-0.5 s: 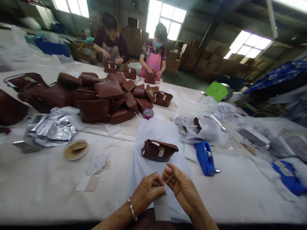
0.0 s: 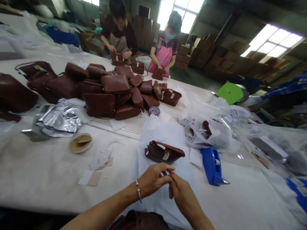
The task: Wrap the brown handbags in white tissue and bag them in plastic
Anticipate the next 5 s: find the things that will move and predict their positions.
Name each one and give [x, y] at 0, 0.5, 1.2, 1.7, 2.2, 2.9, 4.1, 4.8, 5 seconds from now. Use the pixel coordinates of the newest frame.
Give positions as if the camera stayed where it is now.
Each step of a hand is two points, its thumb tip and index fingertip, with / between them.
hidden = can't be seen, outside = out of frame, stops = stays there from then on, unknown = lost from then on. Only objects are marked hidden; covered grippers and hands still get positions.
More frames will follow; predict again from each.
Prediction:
brown leather handbag: [164, 153] [164, 153] [163, 146] [162, 143] [162, 143] [162, 144] [161, 140] stops
left hand: [171, 178]/[174, 170] [154, 162]/[155, 164] [152, 141]/[154, 139] [151, 139]/[155, 136] [152, 139]/[155, 136] [152, 141]/[155, 139] [153, 139]/[156, 136] [153, 138]/[153, 141] [151, 137]/[151, 139]
right hand: [170, 176]/[168, 185] [156, 165]/[157, 170] [154, 143]/[155, 144] [152, 137]/[153, 138] [151, 137]/[151, 138] [152, 140]/[152, 139] [152, 135]/[153, 137] stops

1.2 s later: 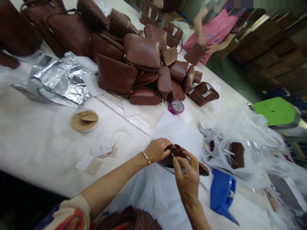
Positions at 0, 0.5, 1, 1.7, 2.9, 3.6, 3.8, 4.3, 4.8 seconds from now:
brown leather handbag: [179, 160] [179, 156] [181, 157] [181, 159] [181, 154] [182, 154] [183, 155] [179, 146] [180, 143]
white paper hang tag with string: hidden hidden hidden hidden hidden hidden hidden [183, 157] [165, 143]
left hand: [169, 150]/[173, 148] [169, 146]/[175, 144] [169, 146]/[174, 144] [169, 150]/[174, 149] [171, 147]/[175, 145] [171, 147]/[170, 150] [170, 145]/[169, 148] [171, 134]/[170, 137] [168, 131]/[164, 132]
right hand: [176, 160]/[175, 160] [173, 148]/[173, 151] [172, 147]/[171, 148] [172, 153]/[171, 149] [173, 146]/[173, 147] [174, 146]/[172, 146] [174, 146]/[172, 145] [179, 145]/[179, 143] [170, 137]/[170, 136]

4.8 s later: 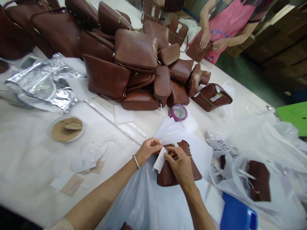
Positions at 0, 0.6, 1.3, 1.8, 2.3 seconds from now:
left hand: [163, 146]/[160, 145] [161, 147]/[159, 144] [163, 151]/[164, 153] [162, 151]/[163, 154] [160, 152]/[161, 156]

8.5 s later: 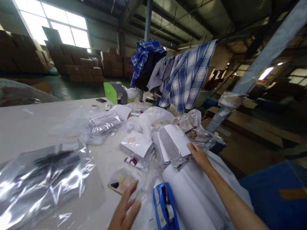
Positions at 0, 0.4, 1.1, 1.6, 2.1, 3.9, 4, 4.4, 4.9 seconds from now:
plastic-bagged package with white card: [176, 141] [168, 142] [148, 165] outside hidden hidden hidden hidden hidden
left hand: [135, 198]/[136, 182] [161, 148]/[154, 147] [129, 181]/[130, 164] outside unknown
right hand: [188, 144]/[188, 143] [181, 150]/[183, 145] [160, 164]/[158, 155] outside/[100, 220] unknown

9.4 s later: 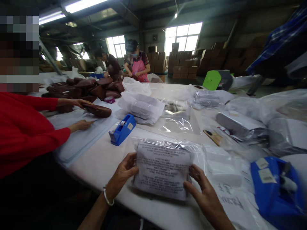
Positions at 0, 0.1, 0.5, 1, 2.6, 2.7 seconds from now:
plastic-bagged package with white card: [163, 169] [163, 171] [172, 175] [174, 173] [163, 223] [163, 221]
left hand: [139, 166]/[140, 155] [139, 169]/[139, 158] [135, 180]/[137, 161] [128, 159]/[127, 164] outside/[133, 217] [122, 229]/[134, 212]
right hand: [186, 180]/[190, 165] [187, 182]/[192, 167] [193, 190]/[198, 173] [198, 166]/[202, 167] outside/[188, 195] outside/[158, 201]

